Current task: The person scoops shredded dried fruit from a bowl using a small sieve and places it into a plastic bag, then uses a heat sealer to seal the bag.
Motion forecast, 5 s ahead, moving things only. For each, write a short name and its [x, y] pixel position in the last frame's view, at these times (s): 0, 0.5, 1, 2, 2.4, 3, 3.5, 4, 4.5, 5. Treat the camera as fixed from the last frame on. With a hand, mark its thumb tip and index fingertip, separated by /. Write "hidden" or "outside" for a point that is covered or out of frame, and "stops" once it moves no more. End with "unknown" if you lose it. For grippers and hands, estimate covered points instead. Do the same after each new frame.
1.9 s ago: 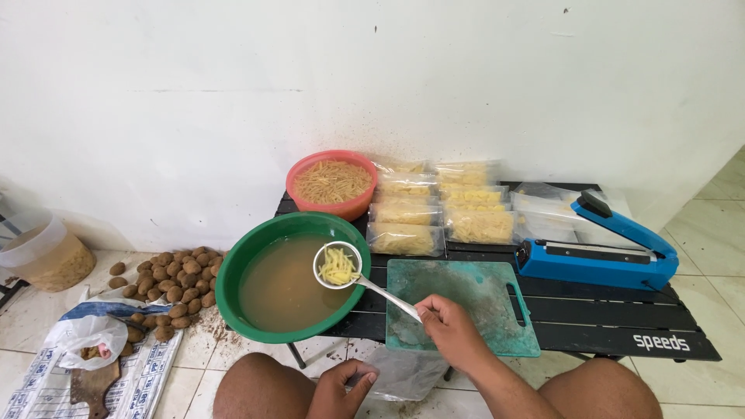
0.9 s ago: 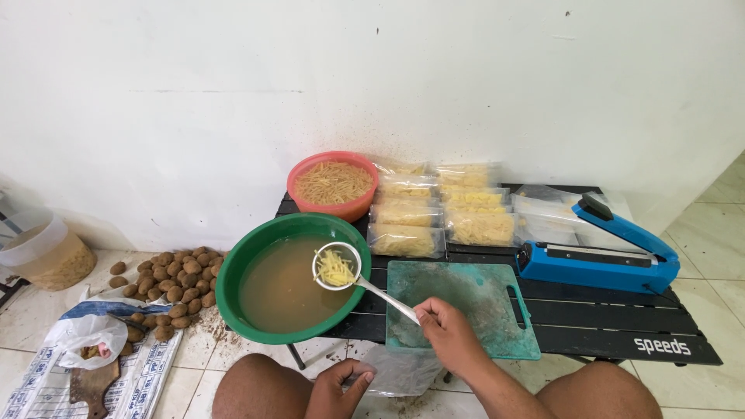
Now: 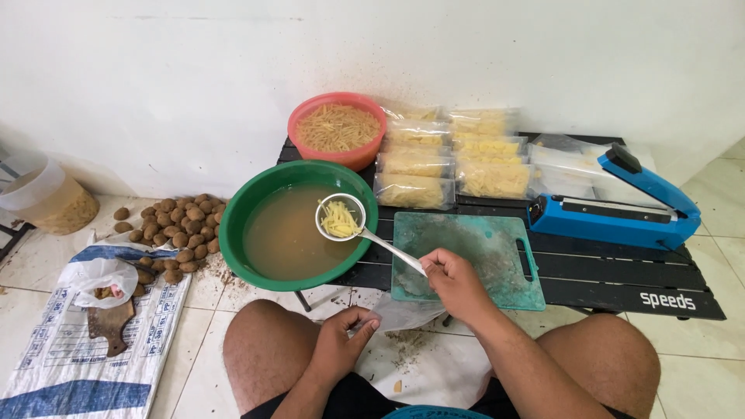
small metal sieve: [362, 230] [397, 241] [447, 281] [483, 295] [493, 258] [519, 244] [521, 242] [529, 224] [517, 210] [359, 187]
clear plastic bag: [406, 314] [402, 307] [398, 305] [463, 286] [471, 251] [485, 237] [488, 234] [470, 233] [439, 261] [389, 324]
scoop of yellow shredded strips: [338, 220] [369, 229] [414, 272] [448, 296] [453, 259] [475, 253] [475, 253] [467, 248] [428, 281] [390, 297]
left hand: [376, 326]/[377, 325] [373, 319]/[374, 319] [368, 322]/[368, 317] [427, 273]/[441, 273] [442, 218]/[458, 214] [464, 206]/[482, 200] [469, 210]/[479, 202] [445, 210]/[456, 201] [398, 258]/[415, 245] [341, 330]/[358, 318]
right hand: [426, 266]/[418, 270] [489, 277]/[477, 278] [556, 320]/[541, 322] [616, 323]/[604, 319] [581, 277]/[569, 283] [611, 261]/[611, 265] [613, 270]/[610, 272] [663, 281]/[649, 277] [678, 257]/[646, 254] [421, 211]/[413, 203]

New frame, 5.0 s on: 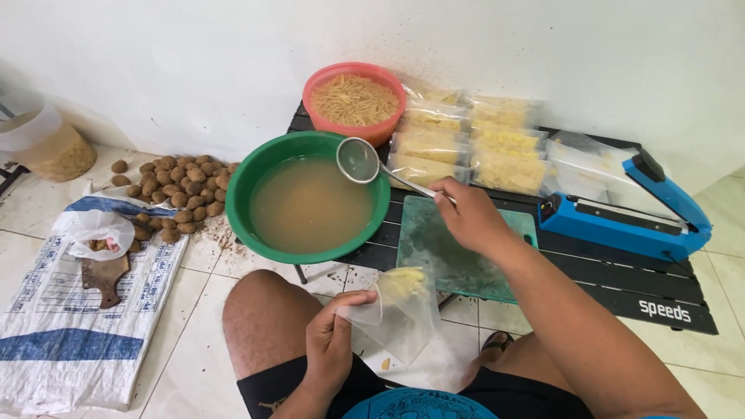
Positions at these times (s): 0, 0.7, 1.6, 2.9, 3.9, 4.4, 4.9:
small metal sieve: [380, 168] [313, 211] [357, 172] [333, 189] [302, 232] [348, 175] [307, 187]
clear plastic bag: [399, 308] [387, 320] [415, 315] [421, 335] stops
scoop of yellow shredded strips: [403, 282] [380, 295] hidden hidden hidden hidden hidden
scoop of yellow shredded strips: hidden [285, 207] [337, 169] [305, 185] [274, 227] [327, 170] [296, 185]
left hand: [351, 309]/[368, 300] [358, 322]/[371, 312] [381, 316]/[390, 315] [391, 321]/[398, 318] stops
right hand: [440, 200]/[433, 190] [378, 218]/[366, 222] [408, 192]/[404, 188] [397, 201]/[386, 204] [371, 234]/[358, 237] [396, 199]/[389, 197] [347, 206]/[342, 208]

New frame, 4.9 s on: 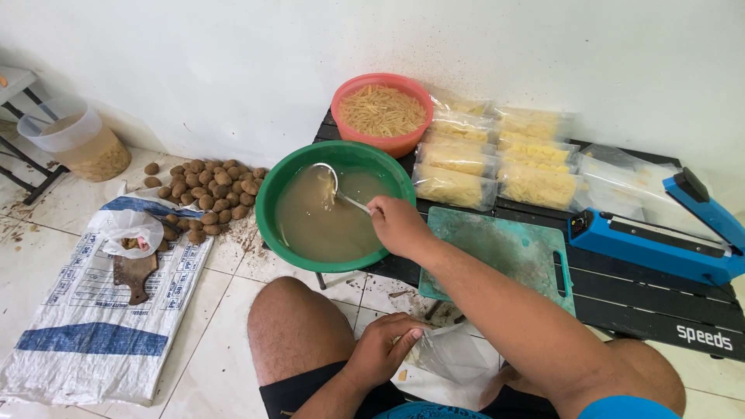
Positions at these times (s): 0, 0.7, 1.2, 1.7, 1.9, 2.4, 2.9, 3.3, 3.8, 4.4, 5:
small metal sieve: [336, 193] [343, 227] [383, 218] [334, 241] [327, 236] [324, 236] [334, 233] [331, 236] [338, 228] [342, 224] [332, 238]
scoop of yellow shredded strips: [326, 191] [321, 224] [370, 215] [317, 238] [307, 233] [302, 231] [313, 230] [312, 233] [312, 231] [313, 221] [310, 233]
right hand: [376, 213]/[370, 215] [412, 240]/[397, 241] [442, 240]/[433, 238] [399, 250]/[383, 253] [394, 247]/[382, 248] [396, 250]/[381, 252] [398, 248]/[385, 252] [393, 255]/[381, 256] [400, 247]/[388, 249] [403, 241]/[390, 244] [392, 256]/[381, 260]

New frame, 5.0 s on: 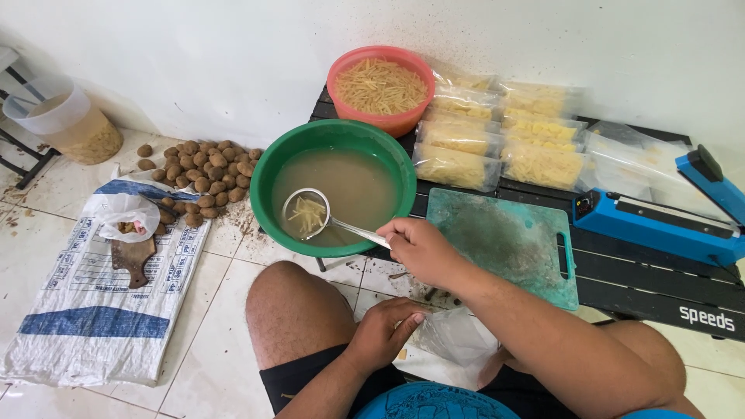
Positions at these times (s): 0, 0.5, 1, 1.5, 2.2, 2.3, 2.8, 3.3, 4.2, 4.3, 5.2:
small metal sieve: [329, 220] [327, 213] [327, 219] [334, 205] [326, 204] [328, 210] [326, 221] [339, 196] [355, 199] [360, 191] [380, 179]
clear plastic bag: [451, 335] [451, 335] [450, 335] [450, 334] [450, 336] [450, 336] [447, 336] [446, 337] [442, 313] [441, 312] [400, 287]
scoop of yellow shredded strips: [306, 215] [302, 206] [303, 214] [305, 204] [308, 198] [306, 204] [303, 217] [314, 186] [332, 188] [337, 178] [358, 167]
left hand: [422, 319]/[426, 316] [422, 319]/[427, 316] [422, 319]/[426, 317] [421, 318]/[425, 317] [421, 318]/[425, 316] [421, 318]/[424, 316] [420, 319]/[425, 317] [422, 319]/[426, 317] [409, 303]/[418, 301] [408, 303]/[416, 300] [366, 268]/[380, 271]
right hand: [391, 238]/[379, 242] [398, 233]/[382, 231] [391, 240]/[378, 241] [397, 219]/[384, 222] [384, 229]/[375, 223] [390, 232]/[380, 230] [395, 231]/[380, 232] [413, 214]/[397, 210] [430, 220]/[415, 216] [435, 217]/[419, 214] [453, 202]/[437, 200]

